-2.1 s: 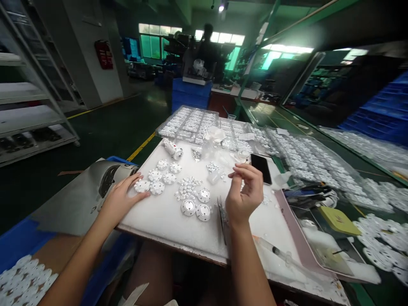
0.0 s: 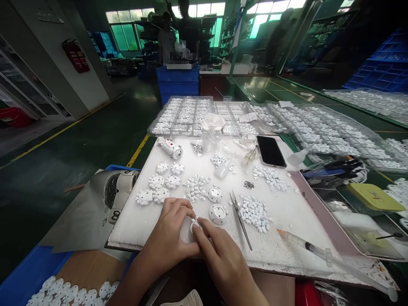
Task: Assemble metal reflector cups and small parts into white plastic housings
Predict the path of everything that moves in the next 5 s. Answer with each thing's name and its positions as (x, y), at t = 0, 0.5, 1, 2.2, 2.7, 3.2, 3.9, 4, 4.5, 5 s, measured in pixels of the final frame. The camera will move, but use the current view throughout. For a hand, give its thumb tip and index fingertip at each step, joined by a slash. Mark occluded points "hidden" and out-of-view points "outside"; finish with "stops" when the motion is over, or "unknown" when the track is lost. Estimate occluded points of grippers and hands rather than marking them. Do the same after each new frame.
white domed housing with reflective interior: (195, 228) (208, 235) (210, 239) (207, 239) (210, 244) (212, 243) (210, 243) (209, 242) (190, 226) (191, 227)
small white plastic insert: hidden hidden (193, 207) (199, 229) (205, 236) hidden hidden hidden hidden hidden
left hand: (195, 239)/(195, 222) (196, 202)/(194, 200) (193, 210)/(198, 209) (198, 232)/(199, 222) (206, 238)/(208, 231) (208, 241)/(214, 236) (200, 241)/(215, 234) (200, 242)/(214, 235) (190, 221)/(191, 209) (191, 222)/(192, 210)
right hand: (204, 242)/(195, 227) (215, 241)/(212, 231) (213, 246)/(213, 238) (213, 245)/(209, 236) (213, 246)/(209, 238) (215, 246)/(212, 235) (212, 243)/(209, 231) (210, 246)/(206, 233) (263, 256)/(276, 247) (254, 190)/(256, 173)

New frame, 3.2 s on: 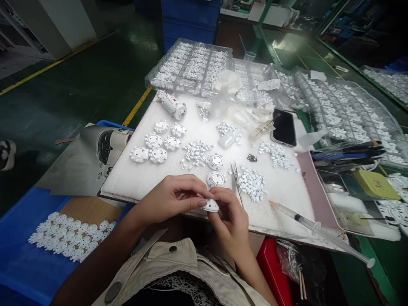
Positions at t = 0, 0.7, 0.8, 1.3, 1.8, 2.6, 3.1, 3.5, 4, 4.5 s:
white domed housing with reflective interior: (210, 205) (207, 205) (207, 205) (189, 188) (190, 189) (189, 188) (189, 187) (179, 175) (183, 177) (187, 181)
translucent glue bottle: (228, 139) (228, 139) (228, 139) (228, 139) (228, 139) (226, 140) (256, 161) (261, 173) (263, 176) (263, 179)
left hand: (207, 202)/(214, 199) (198, 202)/(216, 198) (197, 202)/(214, 198) (189, 183)/(191, 172) (190, 184)/(192, 173) (189, 180)/(192, 172) (188, 180)/(192, 171) (178, 171)/(189, 164) (179, 191)/(193, 181) (195, 188)/(204, 179)
right hand: (211, 207)/(211, 198) (209, 204)/(208, 194) (206, 207)/(205, 195) (255, 220)/(276, 216) (268, 161)/(276, 143) (225, 133)/(234, 141) (242, 162)/(251, 160) (249, 169)/(256, 170) (252, 174)/(259, 173) (251, 176)/(259, 175)

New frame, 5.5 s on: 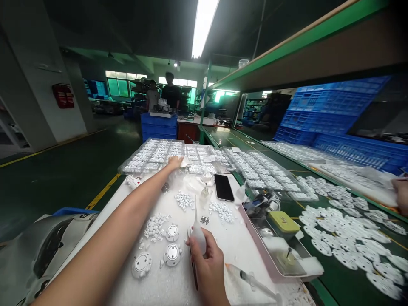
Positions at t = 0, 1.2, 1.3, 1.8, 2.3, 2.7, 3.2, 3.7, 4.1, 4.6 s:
translucent glue bottle: (199, 238) (208, 252) (208, 252) (205, 252) (215, 249) (212, 249) (192, 222) (189, 217) stops
small clear plastic bag: (181, 163) (177, 242) (177, 240) (168, 206) (160, 177) (178, 164) hidden hidden hidden hidden
left hand: (184, 156)/(182, 155) (171, 222)/(178, 228) (171, 225)/(174, 231) (166, 220)/(161, 229) (160, 167)/(160, 171) (177, 149)/(178, 140) (141, 246)/(153, 224) (142, 278)/(147, 251) (140, 272)/(147, 253) (140, 275)/(147, 254)
right hand: (190, 238)/(190, 233) (210, 246)/(206, 241) (211, 246)/(206, 242) (208, 246)/(205, 243) (219, 242)/(216, 241) (219, 242)/(215, 237) (190, 218)/(197, 212) (188, 217)/(190, 211) (189, 217)/(192, 210) (190, 217)/(196, 208)

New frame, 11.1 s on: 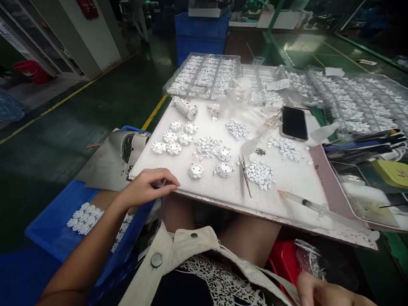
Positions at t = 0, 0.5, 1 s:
left hand: (175, 185)/(177, 188) (187, 220)/(194, 221) (174, 235)/(179, 231)

